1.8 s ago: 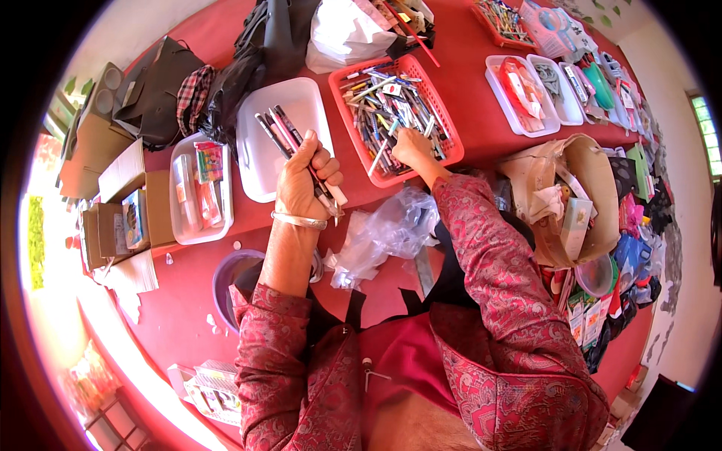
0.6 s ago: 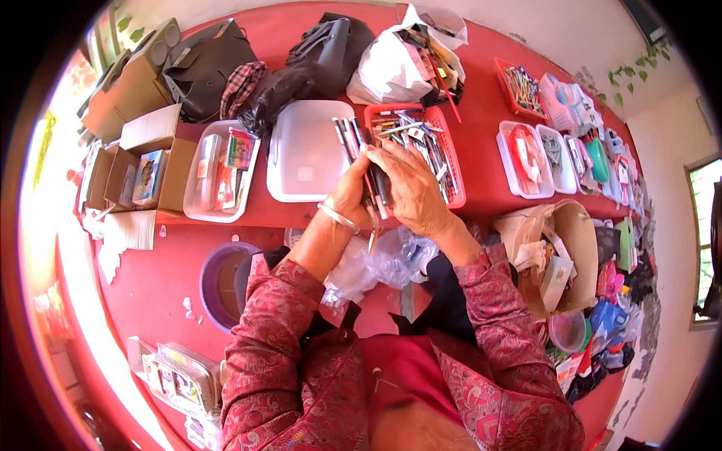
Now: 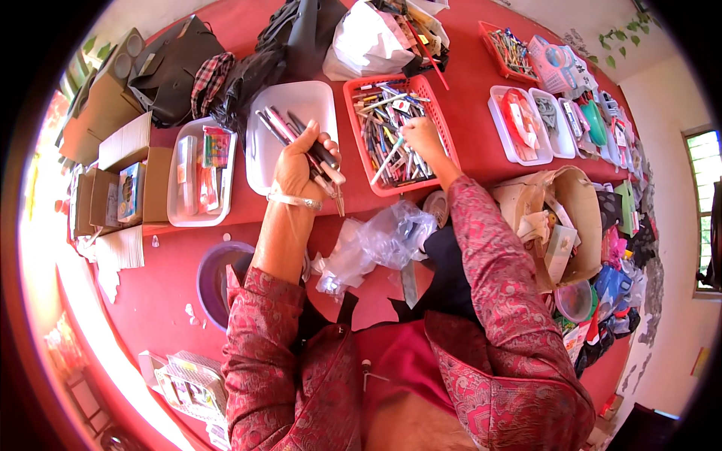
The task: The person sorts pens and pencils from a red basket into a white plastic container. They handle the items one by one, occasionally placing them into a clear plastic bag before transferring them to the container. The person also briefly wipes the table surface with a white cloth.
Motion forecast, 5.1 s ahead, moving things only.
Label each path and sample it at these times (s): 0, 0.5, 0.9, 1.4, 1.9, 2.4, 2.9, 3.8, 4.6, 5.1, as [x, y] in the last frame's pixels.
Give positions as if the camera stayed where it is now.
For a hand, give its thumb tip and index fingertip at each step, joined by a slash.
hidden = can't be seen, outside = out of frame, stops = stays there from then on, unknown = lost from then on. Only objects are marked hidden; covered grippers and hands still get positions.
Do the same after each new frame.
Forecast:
bunch of pens and pencils: [302, 148] [297, 161] [299, 154] [344, 155] [312, 156] [308, 151] [306, 155] [330, 154] [357, 165] [380, 171]
blue pen with white dots: hidden hidden [422, 133] [375, 121] [319, 131] [321, 121] [315, 130] [338, 134] [364, 144] [383, 152]
white pen: hidden hidden hidden hidden hidden [417, 130] [412, 100] [431, 96] [377, 150] [378, 171]
left hand: [308, 128]/[316, 131] [314, 143]/[316, 147] [318, 136]/[321, 142] [361, 154]/[366, 154] [330, 153]/[331, 146] [328, 136]/[332, 138] [324, 138]/[329, 139] [346, 142]/[356, 145] [380, 174]/[389, 160] [388, 172]/[400, 178]
right hand: [396, 130]/[399, 134] [379, 143]/[383, 142] [441, 122]/[444, 121] [378, 100]/[384, 114] [392, 118]/[399, 119] [434, 137]/[437, 146] [444, 99]/[441, 103] [463, 80]/[458, 91] [390, 106]/[390, 117] [355, 142]/[359, 152]

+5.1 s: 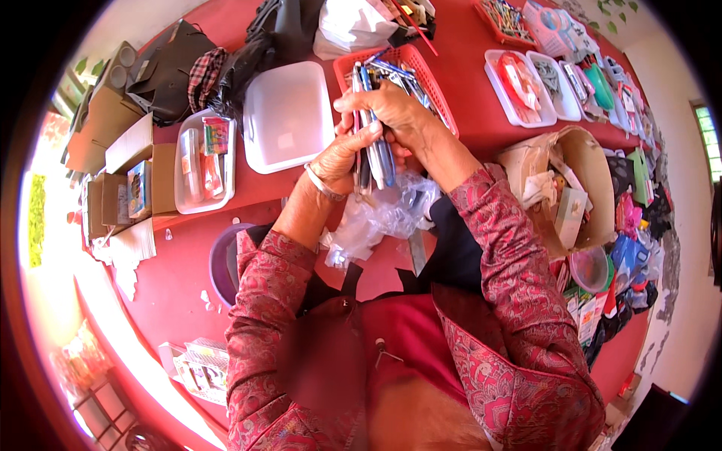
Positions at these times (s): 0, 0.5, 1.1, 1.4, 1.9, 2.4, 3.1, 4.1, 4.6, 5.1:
bunch of pens and pencils: [370, 126] [362, 120] [411, 107] [449, 111] [490, 96] [504, 94] [474, 117] [384, 148] [329, 195] [365, 179]
blue pen with white dots: [371, 107] [361, 104] [420, 101] [457, 106] [494, 87] [512, 85] [480, 108] [380, 133] hidden hidden
white pen: [368, 126] [354, 119] [408, 106] [449, 109] [482, 97] [500, 93] [470, 115] hidden hidden hidden
clear plastic bag: [400, 209] [400, 209] [400, 209] [400, 209] [400, 209] [397, 201] [403, 224] [405, 215] [349, 228] [384, 202]
left hand: [376, 126]/[392, 133] [373, 146]/[376, 143] [329, 114]/[334, 115] [372, 195]/[366, 194] [391, 221]/[381, 221] [392, 234]/[391, 228] [354, 225]/[348, 222] [336, 232]/[330, 185] [287, 217]/[316, 175] [417, 277]/[454, 247]
right hand: [343, 100]/[349, 110] [348, 119]/[338, 129] [407, 72]/[403, 79] [448, 69]/[446, 76] [480, 76]/[482, 86] [498, 73]/[501, 82] [467, 97]/[464, 103] [359, 173]/[366, 168] [347, 221]/[337, 207] [350, 181]/[333, 159]

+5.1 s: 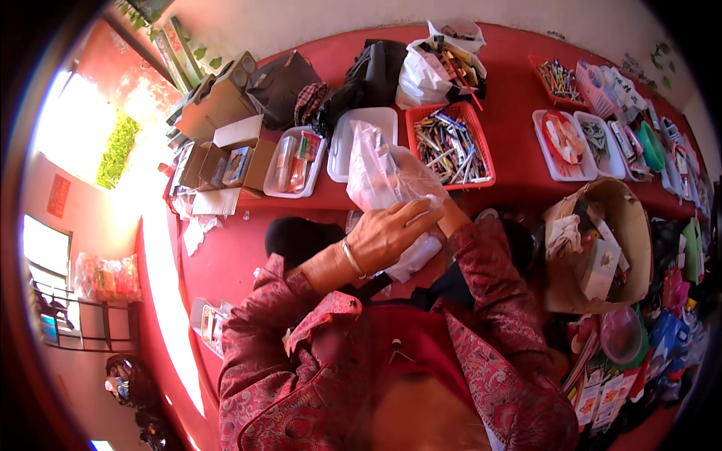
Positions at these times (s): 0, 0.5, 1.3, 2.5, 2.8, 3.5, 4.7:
bunch of pens and pencils: [395, 180] [439, 154] [448, 151] [428, 194] [427, 217] hidden hidden
clear plastic bag: [386, 175] [438, 147] [446, 151] [438, 183] [414, 228] [411, 237] [397, 228]
left hand: [405, 241]/[432, 218] [394, 209]/[377, 167] [393, 190]/[392, 195] [416, 181]/[413, 180] [386, 233]/[383, 224] [391, 249]/[388, 252] [374, 209]/[374, 214]
right hand: [383, 178]/[376, 163] [444, 133]/[435, 125] [454, 115]/[451, 106] [403, 174]/[401, 165] [416, 225]/[412, 222] [416, 237]/[415, 239] [434, 217]/[432, 218]

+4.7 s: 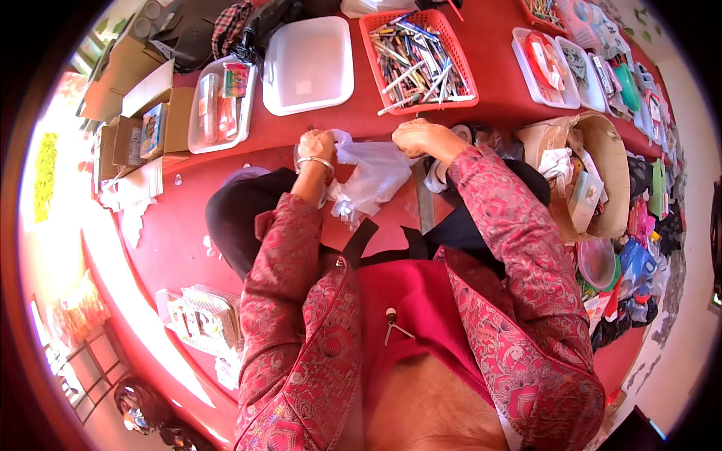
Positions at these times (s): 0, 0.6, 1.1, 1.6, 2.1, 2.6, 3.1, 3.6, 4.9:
clear plastic bag: [370, 167] [287, 64] [309, 84] [299, 94] [307, 98] [303, 105] [302, 84] stops
left hand: [329, 142]/[330, 148] [210, 44]/[216, 49] [274, 88]/[263, 93] [269, 68]/[266, 76] [268, 105]/[255, 86] [257, 99]/[248, 74] [274, 94]/[272, 74] [325, 150]/[320, 154] [423, 229]/[444, 183]
right hand: [410, 145]/[406, 146] [333, 31]/[326, 36] [352, 69]/[352, 71] [343, 105]/[349, 105] [338, 114]/[345, 92] [317, 81]/[320, 83] [323, 85]/[326, 86] [423, 127]/[423, 126] [440, 94]/[380, 99]

